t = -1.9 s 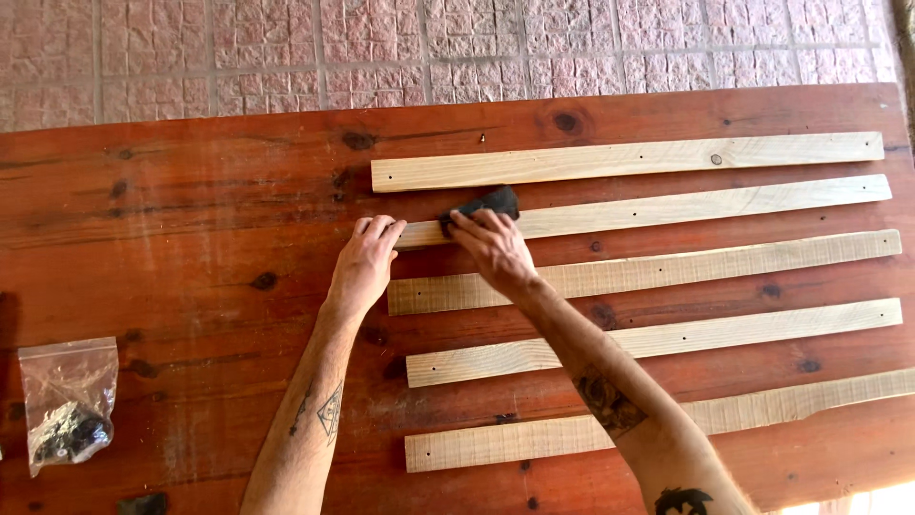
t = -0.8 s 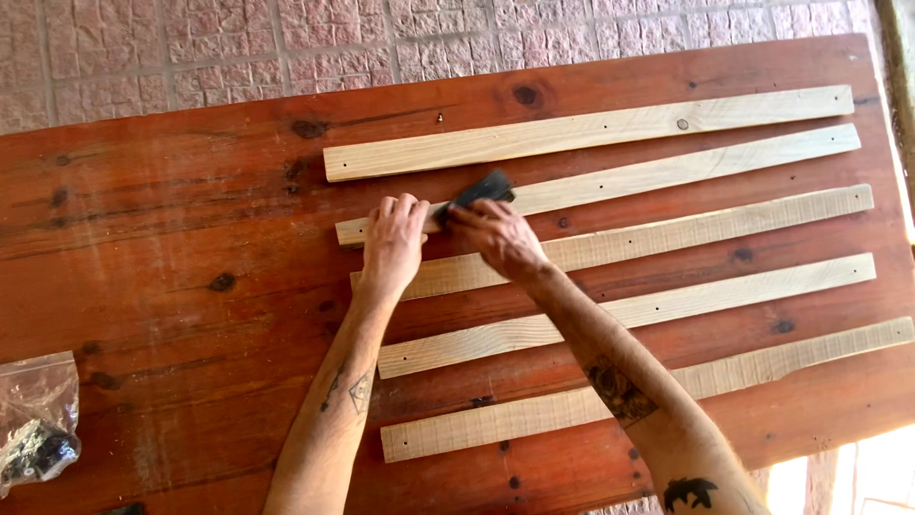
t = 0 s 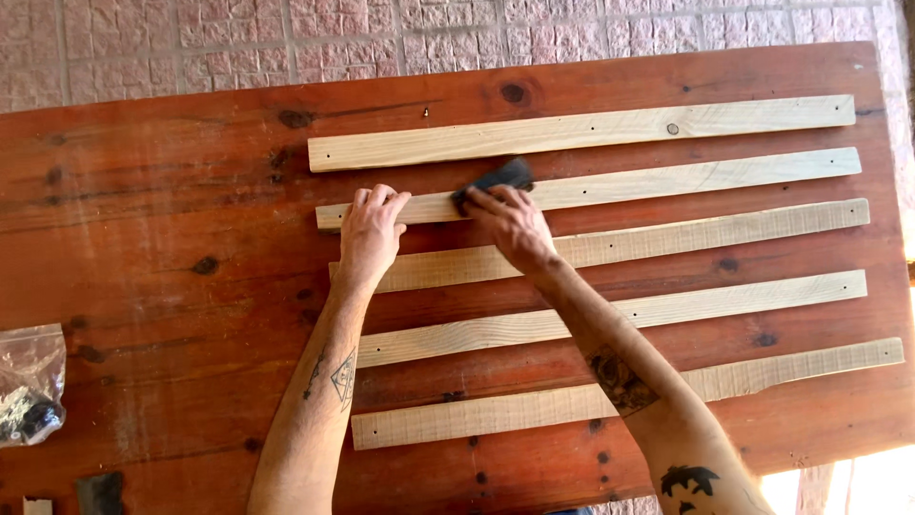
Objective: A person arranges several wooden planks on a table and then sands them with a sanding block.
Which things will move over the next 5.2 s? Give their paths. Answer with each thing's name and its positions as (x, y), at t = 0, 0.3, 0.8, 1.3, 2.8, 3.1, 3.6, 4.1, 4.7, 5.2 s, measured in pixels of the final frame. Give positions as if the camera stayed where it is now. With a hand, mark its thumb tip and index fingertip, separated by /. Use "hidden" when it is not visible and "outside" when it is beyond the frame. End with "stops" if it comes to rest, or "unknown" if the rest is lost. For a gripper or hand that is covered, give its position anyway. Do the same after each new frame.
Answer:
dark folded sandpaper block: (495, 185) (502, 192) (510, 195) (535, 192) (629, 172) (640, 171) (633, 185) (664, 181) (735, 167) (765, 168)
left hand: (402, 232)/(406, 202) (397, 230)/(404, 192) (457, 224)/(458, 193) (457, 221)/(463, 195) (526, 215)/(542, 177) (526, 219)/(541, 186) (561, 218)/(564, 177) (608, 218)/(618, 175) (650, 211)/(664, 178) (659, 203)/(669, 172)
right hand: (482, 222)/(463, 216) (489, 225)/(475, 218) (501, 232)/(486, 227) (529, 228)/(509, 222) (613, 201)/(597, 187) (621, 199)/(608, 183) (623, 217)/(603, 205) (657, 216)/(636, 208) (719, 196)/(702, 186) (751, 194)/(730, 185)

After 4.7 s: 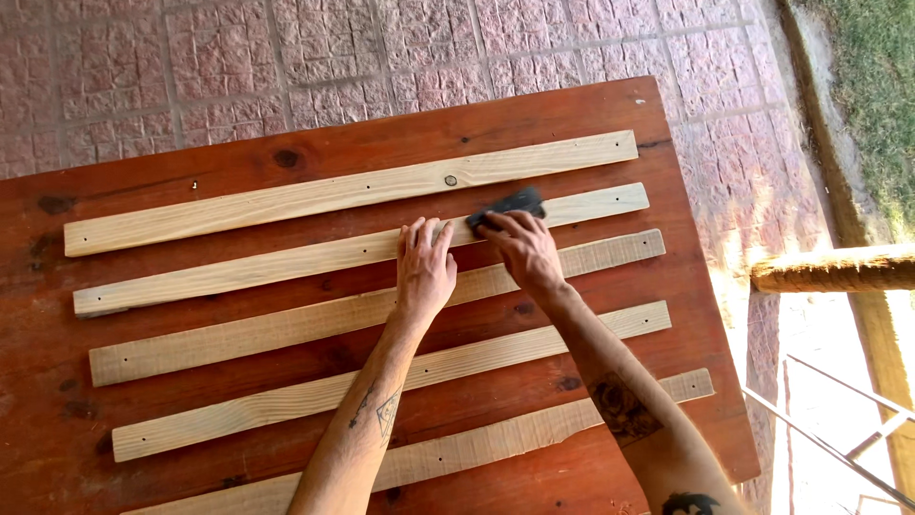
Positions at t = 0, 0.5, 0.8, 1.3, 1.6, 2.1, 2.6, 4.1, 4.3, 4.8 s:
dark folded sandpaper block: (506, 212) (541, 209) (554, 206) (586, 206) (615, 205) (673, 205) (654, 255) (155, 340) (157, 334) (190, 327)
left hand: (446, 258)/(451, 225) (460, 248)/(463, 218) (463, 250)/(462, 220) (464, 249)/(462, 219) (464, 250)/(462, 220) (464, 251)/(464, 221) (465, 248)/(464, 220) (105, 394)/(51, 338) (109, 392)/(58, 336) (126, 387)/(113, 342)
right hand: (496, 241)/(480, 232) (533, 235)/(513, 228) (549, 234)/(529, 226) (580, 235)/(559, 229) (607, 230)/(588, 225) (658, 228)/(642, 220) (647, 276)/(627, 266) (131, 380)/(133, 372) (135, 370)/(138, 366) (173, 362)/(167, 351)

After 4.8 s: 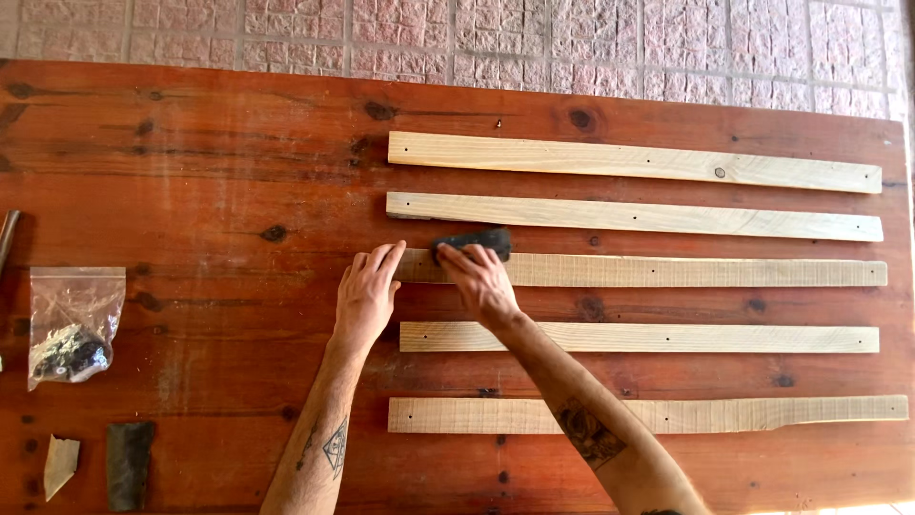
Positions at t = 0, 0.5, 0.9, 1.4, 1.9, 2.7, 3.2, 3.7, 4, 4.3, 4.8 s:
dark folded sandpaper block: (473, 248) (506, 251) (507, 259) (550, 257) (560, 262) (619, 254) (661, 261) (676, 267) (722, 268) (735, 268) (738, 277)
left hand: (394, 288)/(402, 245) (396, 284)/(405, 251) (432, 282)/(442, 246) (479, 289)/(496, 249) (509, 291)/(522, 251) (551, 281)/(567, 248) (578, 293)/(598, 258) (595, 289)/(614, 256) (593, 290)/(611, 261) (619, 297)/(641, 259) (678, 300)/(696, 263)
right hand: (456, 275)/(444, 264) (490, 279)/(475, 267) (491, 291)/(478, 285) (537, 285)/(527, 284) (551, 297)/(542, 295) (607, 284)/(589, 277) (650, 290)/(633, 286) (667, 298)/(649, 294) (699, 292)/(682, 283) (717, 290)/(703, 282) (726, 306)/(711, 301)

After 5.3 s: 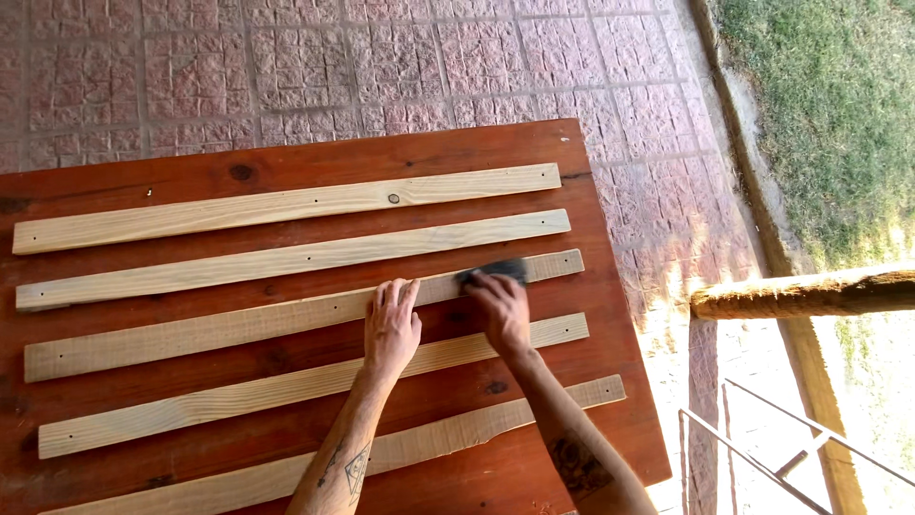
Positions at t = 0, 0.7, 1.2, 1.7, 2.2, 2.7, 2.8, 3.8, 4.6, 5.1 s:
dark folded sandpaper block: (492, 276) (536, 268) (576, 262) (613, 281) (523, 354) (237, 405) (163, 422) (104, 393) (180, 391) (217, 383)
left hand: (411, 317)/(417, 284) (413, 309)/(424, 285) (415, 307)/(426, 282) (412, 311)/(423, 285) (383, 381)/(387, 353) (170, 463)/(159, 429) (97, 470)/(83, 431) (48, 459)/(32, 422) (70, 451)/(74, 418) (147, 433)/(147, 399)
right hand: (474, 298)/(466, 289) (529, 292)/(514, 276) (566, 286)/(551, 276) (602, 297)/(587, 283) (517, 377)/(501, 364) (234, 443)/(213, 437) (161, 458)/(140, 455) (98, 431)/(75, 427) (170, 428)/(145, 415) (208, 422)/(180, 413)

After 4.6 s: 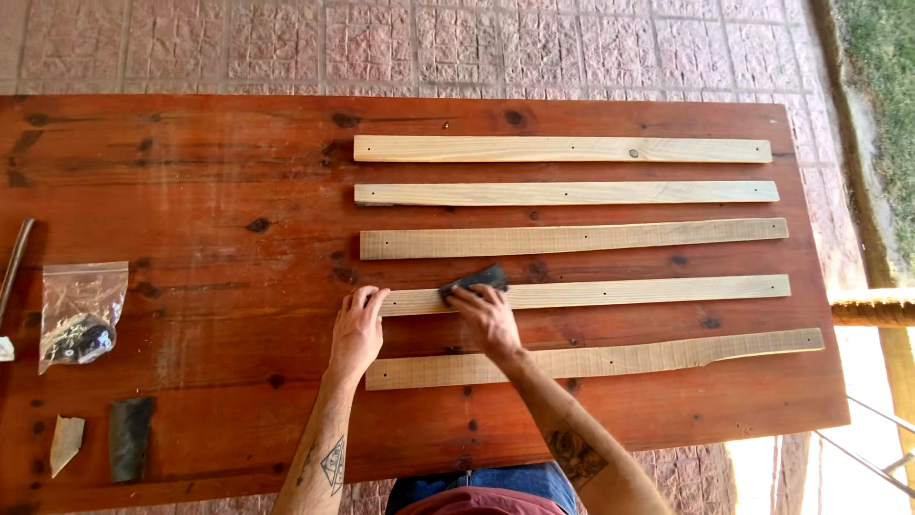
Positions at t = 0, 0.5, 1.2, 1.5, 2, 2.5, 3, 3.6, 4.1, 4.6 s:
dark folded sandpaper block: (475, 283) (497, 283) (519, 281) (552, 279) (582, 281) (624, 279) (662, 278) (699, 279) (736, 283) (764, 286)
left hand: (378, 321)/(387, 295) (421, 320)/(428, 291) (419, 318)/(427, 291) (422, 319)/(432, 289) (507, 310)/(516, 283) (548, 314)/(556, 285) (590, 309)/(598, 281) (600, 311)/(605, 286) (599, 311)/(604, 287) (666, 311)/(684, 290)
right hand: (464, 311)/(447, 299) (487, 313)/(467, 303) (517, 312)/(497, 310) (546, 303)/(527, 293) (576, 307)/(555, 295) (617, 307)/(596, 293) (655, 303)/(635, 291) (689, 303)/(674, 288) (720, 303)/(706, 292) (754, 305)/(735, 295)

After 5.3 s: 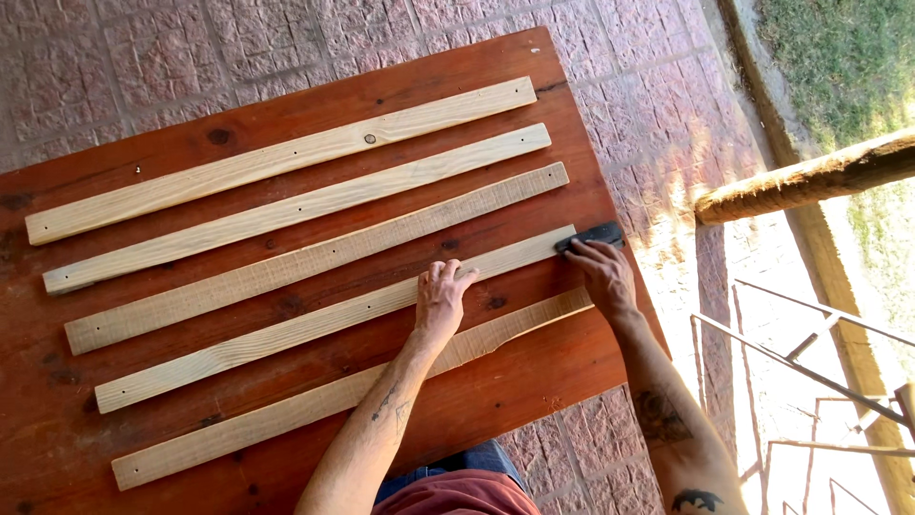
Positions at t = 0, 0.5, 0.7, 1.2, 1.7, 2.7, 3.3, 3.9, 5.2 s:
dark folded sandpaper block: (590, 240) (533, 307) (461, 346) (221, 447) (144, 451) (166, 427) (127, 446) (159, 444) (226, 436)
left hand: (452, 295)/(472, 278) (429, 348)/(444, 321) (369, 408)/(381, 380) (171, 491)/(118, 464) (123, 487)/(82, 452) (122, 489)/(81, 454) (125, 487)/(88, 452) (135, 479)/(127, 450) (156, 480)/(134, 447)
right hand: (582, 259)/(563, 254) (532, 331)/(512, 322) (466, 366)/(440, 363) (230, 474)/(216, 478) (150, 486)/(138, 489) (160, 456)/(153, 451) (135, 484)/(142, 481) (165, 482)/(158, 477) (230, 460)/(217, 461)

